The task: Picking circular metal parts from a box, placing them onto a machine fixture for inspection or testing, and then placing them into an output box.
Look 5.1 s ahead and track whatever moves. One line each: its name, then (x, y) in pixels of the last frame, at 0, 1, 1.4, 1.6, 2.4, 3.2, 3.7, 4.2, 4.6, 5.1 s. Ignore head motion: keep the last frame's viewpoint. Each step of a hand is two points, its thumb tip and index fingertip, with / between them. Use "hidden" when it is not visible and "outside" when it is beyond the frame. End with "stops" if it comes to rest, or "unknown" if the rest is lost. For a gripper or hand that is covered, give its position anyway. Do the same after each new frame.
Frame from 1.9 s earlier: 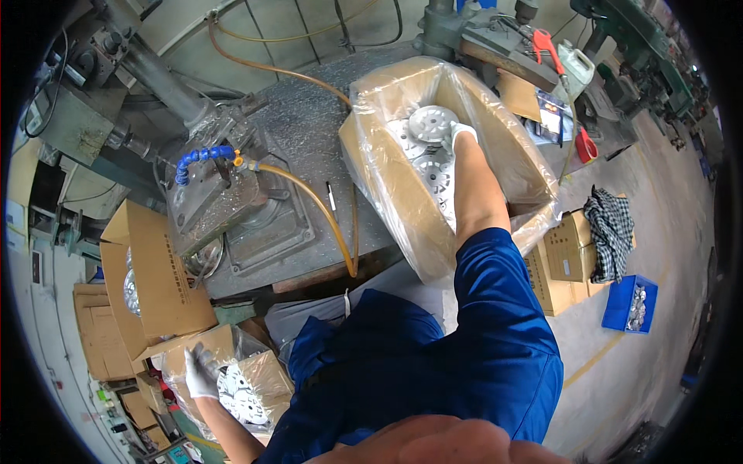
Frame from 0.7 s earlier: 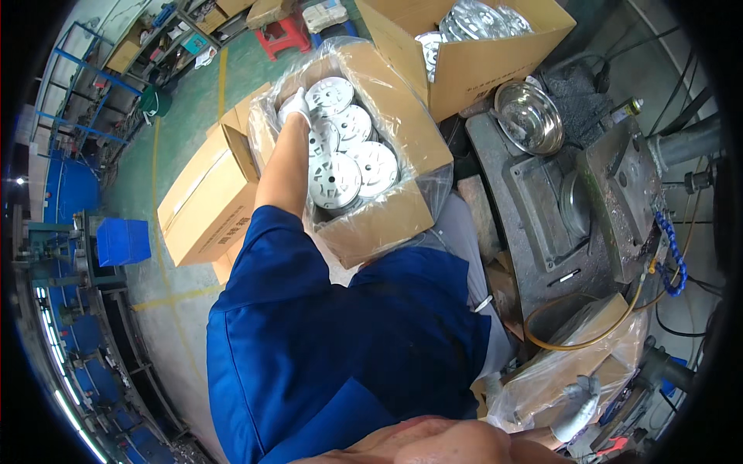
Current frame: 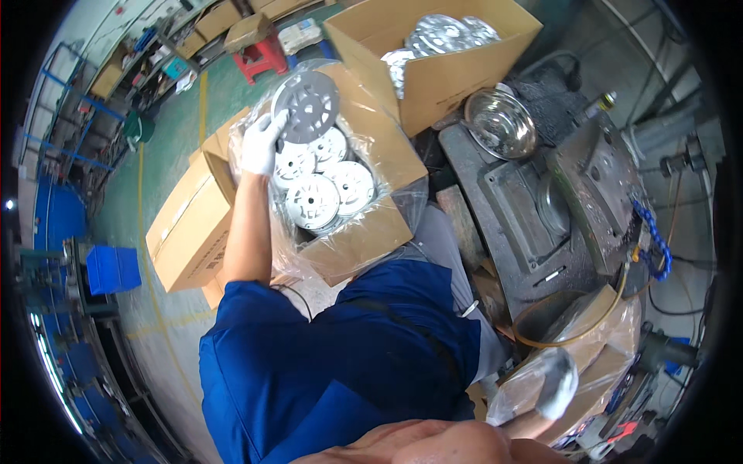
round perforated metal disc: (306, 107) (570, 178) (600, 157) (598, 158) (596, 153) (597, 155) (596, 154) (595, 153) (600, 148) (486, 302)
left hand: (288, 115)/(290, 120) (588, 177)/(574, 141) (620, 156)/(591, 121) (614, 158)/(588, 125) stops
right hand: (569, 366)/(563, 347) (529, 304)/(527, 286) (503, 342)/(499, 330) (503, 344)/(499, 334) (496, 339)/(494, 329) (500, 333)/(500, 323) (496, 337)/(498, 326) (483, 345)/(489, 332) (482, 349)/(487, 338) (502, 345)/(523, 327)

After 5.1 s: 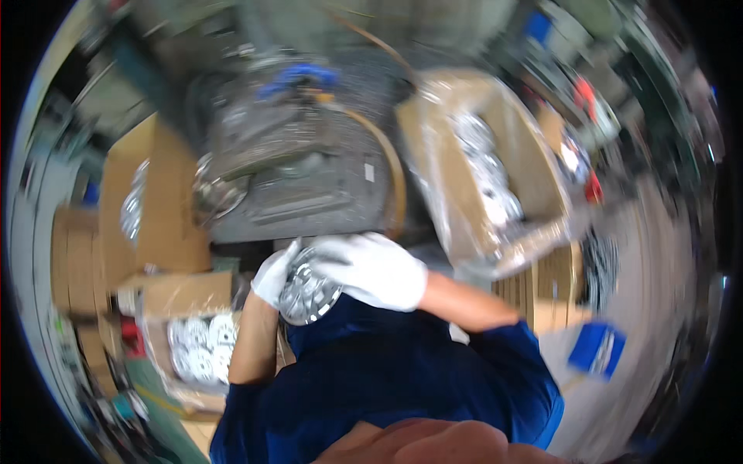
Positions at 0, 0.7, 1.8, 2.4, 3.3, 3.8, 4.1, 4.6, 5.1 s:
round perforated metal disc: (309, 285) (490, 168) hidden hidden (492, 170) stops
round perforated metal disc: hidden hidden (200, 364) (230, 361) (262, 219) (241, 109) (246, 110) stops
left hand: (291, 237)/(318, 247) (198, 265)/(214, 266) (182, 365)/(189, 367) (218, 355)/(211, 349) (256, 214)/(229, 196) (236, 95)/(209, 109) (241, 97)/(218, 116) stops
right hand: (349, 287)/(334, 263) (497, 169)/(501, 172) (488, 158)/(490, 146) (542, 120)/(542, 109) (290, 241)/(281, 208) (363, 303)/(357, 280) (382, 292)/(380, 271) (380, 284)/(378, 261) (380, 279)/(376, 255)

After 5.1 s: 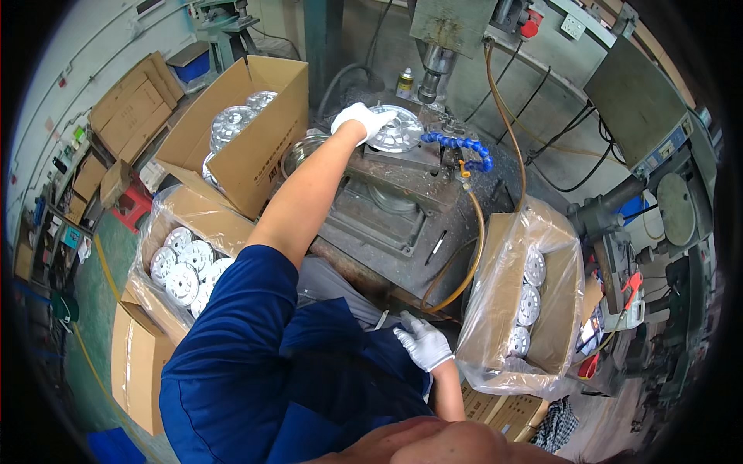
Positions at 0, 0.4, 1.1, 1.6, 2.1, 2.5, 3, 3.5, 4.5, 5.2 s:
round perforated metal disc: (391, 129) (392, 128) (392, 129) (392, 129) (384, 123) (270, 201) (541, 318) (525, 346) hidden hidden
right hand: (398, 333)/(405, 313) (395, 336)/(404, 318) (393, 333)/(402, 313) (396, 334)/(406, 314) (400, 340)/(412, 320) (405, 331)/(419, 302) (529, 306)/(532, 291) (524, 325)/(525, 318) (542, 316)/(547, 309) (523, 310)/(525, 288)

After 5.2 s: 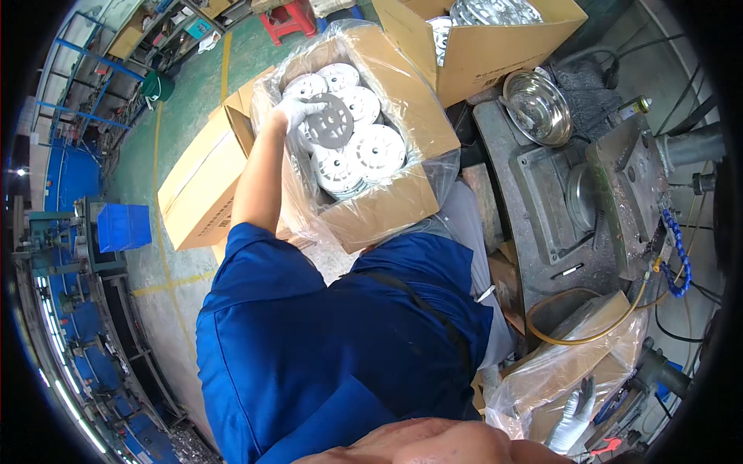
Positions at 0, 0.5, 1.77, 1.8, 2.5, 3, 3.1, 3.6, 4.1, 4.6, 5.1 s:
round perforated metal disc: (326, 122) (542, 259) (637, 163) (636, 163) (635, 158) (635, 160) (636, 160) (635, 161) (635, 160) (634, 158) (631, 145)
left hand: (324, 103)/(320, 98) (492, 251)/(522, 239) (650, 162)/(624, 120) (650, 163)/(624, 121) (646, 159)/(623, 124) (648, 160)/(624, 126) (647, 160)/(623, 126) (646, 157)/(623, 126) (646, 158)/(622, 126) (646, 158)/(621, 124) (633, 102)/(618, 95)
right hand: (577, 394)/(592, 379) (570, 295)/(548, 255) (543, 353)/(540, 332) (544, 351)/(540, 330) (535, 351)/(533, 332) (538, 341)/(536, 323) (533, 341)/(532, 323) (537, 330)/(537, 314) (535, 333)/(536, 316) (535, 343)/(538, 326) (529, 354)/(535, 337)

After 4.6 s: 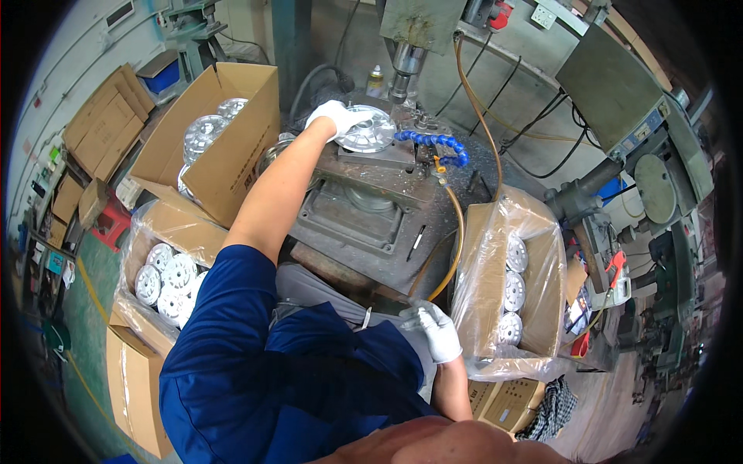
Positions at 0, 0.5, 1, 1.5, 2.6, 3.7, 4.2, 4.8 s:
round perforated metal disc: (363, 129) (349, 124) (328, 302) (509, 260) hidden hidden (514, 255) (514, 255)
round perforated metal disc: hidden hidden hidden hidden (148, 283) (145, 239) (351, 272) (363, 233)
left hand: (372, 118)/(343, 117) (326, 97)/(320, 104) (350, 267)/(355, 276) (243, 219)/(252, 232) (151, 278)/(150, 277) (140, 265)/(146, 270) (301, 281)/(321, 249) (357, 240)/(313, 204)
right hand: (418, 313)/(411, 301) (422, 324)/(417, 310) (390, 323)/(396, 294) (526, 263)/(528, 268) (567, 250)/(568, 244) (469, 284)/(460, 271) (376, 263)/(369, 246) (379, 250)/(391, 229)

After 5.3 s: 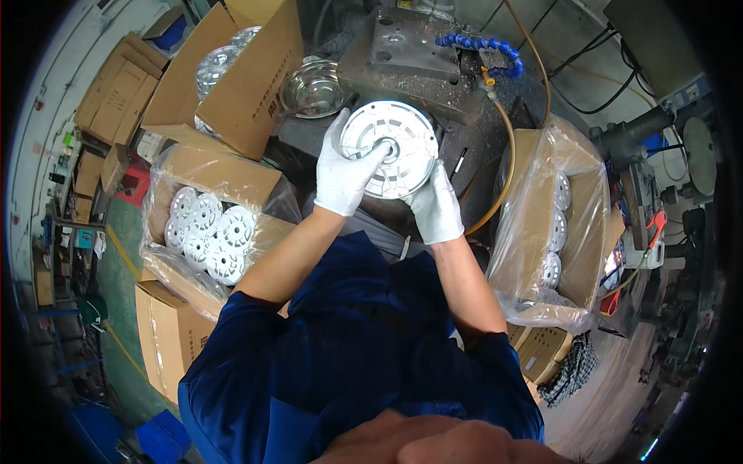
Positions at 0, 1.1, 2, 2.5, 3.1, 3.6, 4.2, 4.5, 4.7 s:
round perforated metal disc: (388, 150) (401, 40) stops
left hand: (387, 150)/(349, 116) (402, 26)/(371, 24) (403, 31)/(373, 31) (403, 30)/(374, 33) (403, 31)/(374, 35) (403, 30)/(373, 31) (404, 29)/(374, 32) (404, 29)/(374, 31) (393, 13)/(370, 18)
right hand: (436, 165)/(421, 149) (459, 237)/(445, 232) (441, 237)/(430, 229) (430, 242)/(419, 236) (422, 241)/(412, 235) unknown

